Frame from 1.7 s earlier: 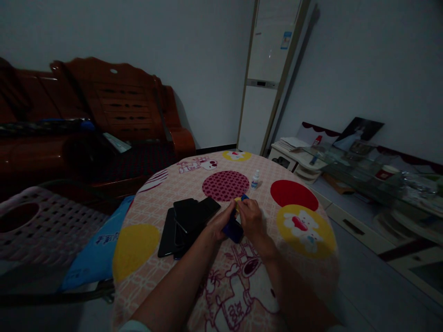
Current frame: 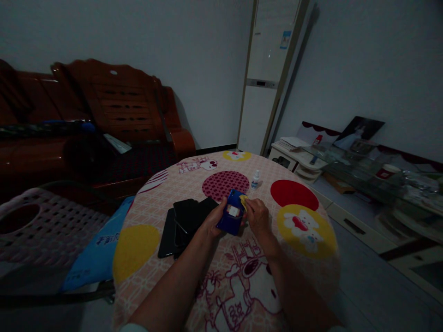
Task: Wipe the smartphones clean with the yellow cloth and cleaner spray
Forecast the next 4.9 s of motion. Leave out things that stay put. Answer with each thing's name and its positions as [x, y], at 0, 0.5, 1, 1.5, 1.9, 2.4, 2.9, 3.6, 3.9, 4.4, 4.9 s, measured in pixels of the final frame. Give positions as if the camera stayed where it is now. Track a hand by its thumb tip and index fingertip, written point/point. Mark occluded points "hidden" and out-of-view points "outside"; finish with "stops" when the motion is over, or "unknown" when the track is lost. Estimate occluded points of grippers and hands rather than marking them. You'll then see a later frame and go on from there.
blue-backed smartphone: [233, 212] [230, 208] [234, 205] [229, 207] [229, 203] [227, 201] [219, 201] [222, 201] [221, 201] [226, 204] [232, 210]
yellow cloth: [244, 201] [242, 203] [230, 209] [235, 208] [226, 213] [223, 215] [226, 214] [232, 210] [230, 209] [237, 210] [246, 204]
left hand: [227, 198]/[241, 205] [222, 195]/[237, 201] [225, 196]/[238, 206] [221, 194]/[233, 201] [221, 194]/[232, 203] [217, 195]/[229, 201] [211, 193]/[225, 193] [215, 193]/[228, 196] [213, 194]/[226, 195] [220, 196]/[229, 198] [227, 200]/[231, 200]
right hand: [248, 204]/[242, 202] [247, 206]/[241, 205] [233, 212]/[227, 211] [240, 212]/[235, 212] [228, 216]/[223, 218] [226, 216]/[221, 216] [232, 217]/[226, 217] [236, 212]/[230, 210] [235, 212]/[228, 211] [240, 209]/[235, 205] [249, 204]/[245, 199]

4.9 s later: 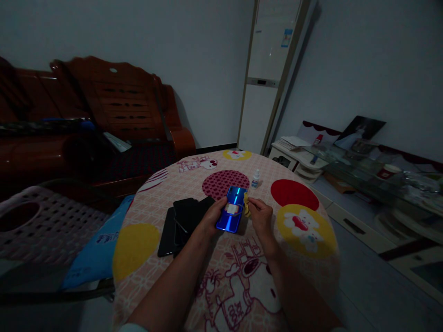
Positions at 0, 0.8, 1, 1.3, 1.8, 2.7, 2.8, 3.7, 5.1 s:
yellow cloth: [246, 203] [249, 202] [250, 203] [247, 204] [246, 204] [256, 199] [255, 199] [243, 202] [236, 204]
left hand: [227, 199]/[231, 200] [229, 200]/[233, 199] [235, 200]/[238, 203] [238, 200]/[247, 213] [237, 200]/[244, 210] [226, 198]/[240, 198] [225, 198]/[240, 199] [226, 198]/[239, 202] [225, 198]/[235, 202]
right hand: [249, 203]/[245, 198] [251, 202]/[249, 198] [251, 202]/[250, 198] [249, 202]/[247, 197] [248, 203]/[246, 198] [260, 199]/[258, 194] [258, 199]/[257, 194] [248, 205]/[243, 196] [244, 208]/[236, 202]

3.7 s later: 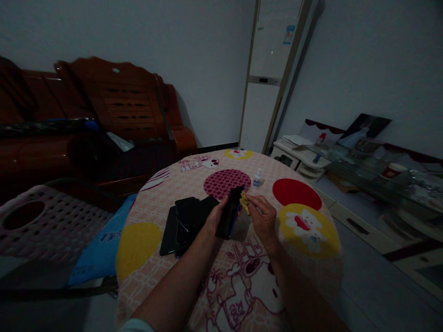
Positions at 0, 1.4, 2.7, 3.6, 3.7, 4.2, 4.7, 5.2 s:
blue-backed smartphone: [230, 212] [227, 211] [237, 217] [239, 215] [240, 214] [231, 210] [221, 204] [223, 203]
yellow cloth: [244, 201] [238, 203] [247, 201] [247, 198] [250, 199] [249, 204] [238, 210] [222, 218]
left hand: [228, 197]/[241, 201] [227, 197]/[237, 201] [247, 213]/[248, 204] [246, 223]/[253, 204] [246, 224]/[254, 201] [227, 194]/[241, 201] [206, 195]/[224, 193] [209, 194]/[225, 197]
right hand: [250, 204]/[245, 196] [245, 208]/[237, 201] [255, 203]/[247, 195] [254, 203]/[245, 196] [258, 201]/[249, 194] [255, 203]/[249, 199] [243, 209]/[239, 206] [227, 219]/[222, 218]

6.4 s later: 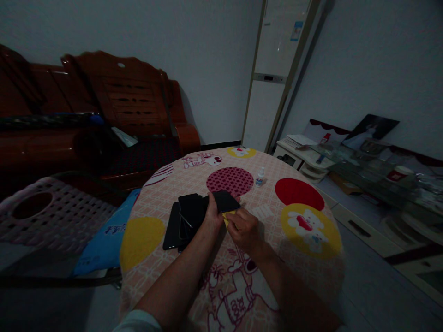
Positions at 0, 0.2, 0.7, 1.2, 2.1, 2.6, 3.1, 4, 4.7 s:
blue-backed smartphone: [225, 201] [224, 201] [224, 201] [224, 200] [223, 199] [227, 198] [250, 202] [283, 208] [283, 208]
yellow cloth: [228, 218] [231, 215] [233, 214] [233, 213] [235, 208] [245, 211] [272, 213] [296, 205] [253, 205]
black smartphone: [204, 206] [204, 206] [204, 206] [204, 206] [204, 206] [204, 206] [204, 206] [214, 205] [235, 207]
left hand: [210, 191]/[228, 191] [210, 192]/[227, 190] [210, 192]/[226, 190] [209, 191]/[225, 191] [212, 190]/[231, 188] [216, 188]/[234, 189] [233, 193]/[241, 195] [213, 213]/[211, 197] [225, 194]/[232, 195]
right hand: [230, 219]/[224, 220] [235, 218]/[228, 215] [235, 215]/[229, 212] [236, 214]/[230, 213] [240, 212]/[233, 208] [243, 204]/[242, 209] [269, 203]/[271, 206] [294, 206]/[291, 207] [254, 195]/[252, 196]

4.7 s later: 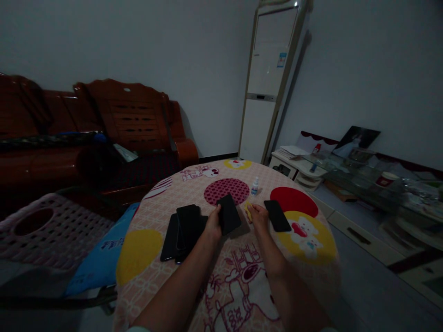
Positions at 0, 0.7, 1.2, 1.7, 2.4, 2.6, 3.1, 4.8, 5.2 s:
yellow cloth: [248, 214] [233, 207] [232, 212] [239, 204] [234, 213] [240, 209] [232, 215] [238, 209] [231, 216]
black smartphone: [228, 214] [236, 221] [235, 225] [233, 223] [231, 221] [232, 223] [231, 223] hidden [227, 217]
left hand: [222, 204]/[229, 205] [229, 205]/[239, 207] [228, 205]/[242, 213] unknown
right hand: [249, 204]/[248, 205] [239, 211]/[235, 209] [235, 215]/[230, 215] [243, 209]/[238, 208] [237, 216]/[233, 219] [244, 212]/[239, 213] [234, 219]/[231, 222] [242, 214]/[237, 216] [235, 221]/[231, 226]

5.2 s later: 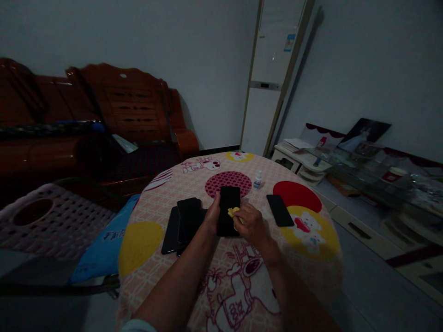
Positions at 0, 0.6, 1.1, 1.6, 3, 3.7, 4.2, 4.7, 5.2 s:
yellow cloth: [234, 212] [250, 209] [242, 209] stops
black smartphone: [229, 211] [226, 209] [232, 212] [231, 211] [230, 208] [225, 203] stops
small spray bottle: [258, 181] [258, 181] [258, 181] [258, 181] hidden [254, 209] [252, 212] [247, 212] [248, 212]
left hand: [219, 192]/[234, 200] [216, 192]/[236, 199] [223, 193]/[237, 198] [222, 193]/[240, 197] [221, 196]/[234, 195] [214, 192]/[229, 190] stops
right hand: [237, 215]/[234, 220] [254, 203]/[250, 204] [239, 208]/[243, 210] [241, 209]/[242, 208] unknown

